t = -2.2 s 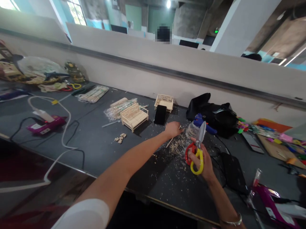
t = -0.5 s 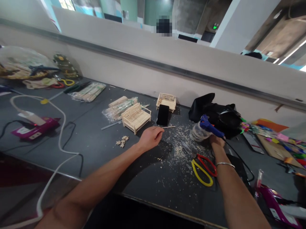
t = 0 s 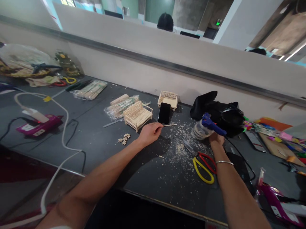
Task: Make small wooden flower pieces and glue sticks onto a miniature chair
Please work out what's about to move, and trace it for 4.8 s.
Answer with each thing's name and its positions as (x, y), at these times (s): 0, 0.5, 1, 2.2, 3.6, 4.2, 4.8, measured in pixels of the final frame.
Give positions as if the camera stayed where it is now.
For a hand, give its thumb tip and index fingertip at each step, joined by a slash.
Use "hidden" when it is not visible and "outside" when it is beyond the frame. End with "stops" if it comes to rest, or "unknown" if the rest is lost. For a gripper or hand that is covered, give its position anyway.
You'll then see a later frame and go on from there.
scissors with red and yellow handles: (198, 158) (198, 158) (198, 158) (195, 155) (179, 147) stops
tiny wooden piece: hidden (204, 142) (174, 143) (170, 133) (171, 139) stops
left hand: (159, 129)/(162, 128) (165, 134)/(169, 135) (170, 144)/(173, 144) (171, 134)/(169, 134) (174, 138)/(172, 138) stops
right hand: (205, 129)/(209, 127) (205, 142)/(200, 142) (175, 142)/(175, 140) (199, 163)/(199, 155) (174, 148)/(177, 140) (173, 149)/(174, 139) (179, 152)/(174, 137)

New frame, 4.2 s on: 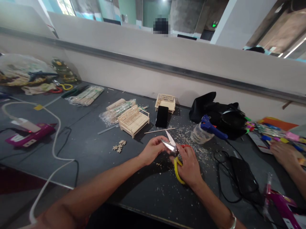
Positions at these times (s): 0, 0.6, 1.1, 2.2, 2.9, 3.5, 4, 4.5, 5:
left hand: (172, 144)/(169, 145) (172, 144)/(168, 144) (172, 147)/(169, 152) (171, 149)/(167, 154) (172, 151)/(168, 154) (172, 151)/(168, 154) (173, 148)/(169, 153) (173, 147)/(171, 153) (174, 149)/(172, 154)
right hand: (172, 155)/(173, 144) (179, 158)/(173, 142) stops

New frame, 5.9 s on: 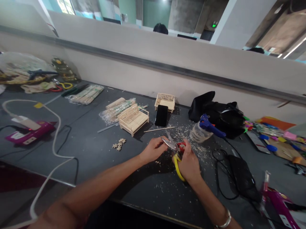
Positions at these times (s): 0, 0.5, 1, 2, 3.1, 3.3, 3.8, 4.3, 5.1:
scissors with red and yellow handles: (176, 151) (178, 152) (184, 154) (178, 153) stops
right hand: (177, 155)/(180, 140) (178, 157)/(177, 153) (180, 151)/(181, 149) (180, 160)/(179, 156) (180, 153)/(181, 153) (181, 157)/(180, 157) stops

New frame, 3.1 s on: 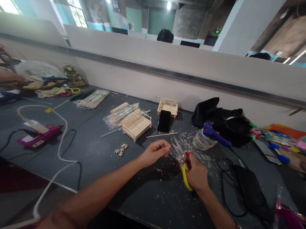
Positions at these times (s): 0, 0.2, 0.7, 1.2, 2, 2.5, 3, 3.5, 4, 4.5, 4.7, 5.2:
left hand: (172, 148)/(169, 152) (173, 150)/(168, 153) (171, 154)/(168, 156) (172, 152)/(166, 157) (172, 150)/(170, 152) (171, 151)/(169, 154) (171, 149)/(170, 154) (168, 146)/(167, 147) (168, 144)/(167, 144) (170, 147)/(168, 145) (170, 150)/(169, 147) (170, 151)/(168, 149)

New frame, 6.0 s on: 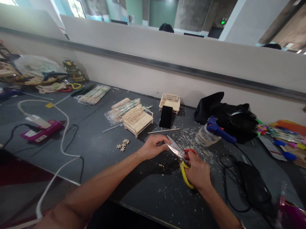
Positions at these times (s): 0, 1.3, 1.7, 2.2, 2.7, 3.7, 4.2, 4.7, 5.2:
scissors with red and yellow handles: (184, 158) (183, 156) (185, 154) (183, 156) (183, 157) (182, 158) (182, 157) (182, 158) (195, 150)
tiny wooden piece: (168, 144) (168, 143) (170, 142) (168, 144) (166, 144) (166, 143) (166, 143) (166, 143) (165, 155)
left hand: (173, 147)/(171, 146) (173, 146)/(168, 148) (173, 143)/(171, 147) (174, 148)/(169, 151) (170, 150)/(168, 151) (172, 150)/(169, 150) (172, 147)/(168, 150) (172, 149)/(168, 150) (164, 155)/(164, 157)
right hand: (186, 162)/(185, 161) (187, 159)/(185, 159) (187, 159)/(186, 158) (188, 161)/(186, 161) (186, 162)/(185, 162) (185, 159)/(184, 161) (185, 160)/(184, 162) (185, 160)/(184, 161) (191, 150)/(192, 152)

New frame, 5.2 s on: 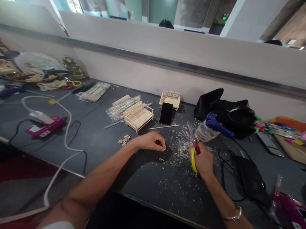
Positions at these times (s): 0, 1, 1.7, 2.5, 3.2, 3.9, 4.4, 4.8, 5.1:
scissors with red and yellow handles: (194, 145) (194, 143) (191, 144) (187, 148) (187, 148) (185, 149) (183, 149) stops
tiny wooden piece: hidden (174, 148) (176, 143) (171, 133) (171, 136) (170, 133) (169, 136) stops
left hand: (164, 150)/(164, 152) (175, 150)/(174, 149) (178, 143)/(176, 144) (172, 135)/(173, 131) (172, 136)/(170, 135) (172, 135)/(170, 132) (173, 138)/(169, 136) (172, 142)/(167, 137) (173, 142)/(169, 137)
right hand: (190, 145)/(191, 147) (189, 145)/(192, 149) (188, 146)/(190, 150) (185, 149)/(184, 149) (185, 149)/(184, 150) (185, 154)/(183, 151) (185, 154)/(184, 152) (185, 155)/(185, 154) (186, 156)/(183, 155)

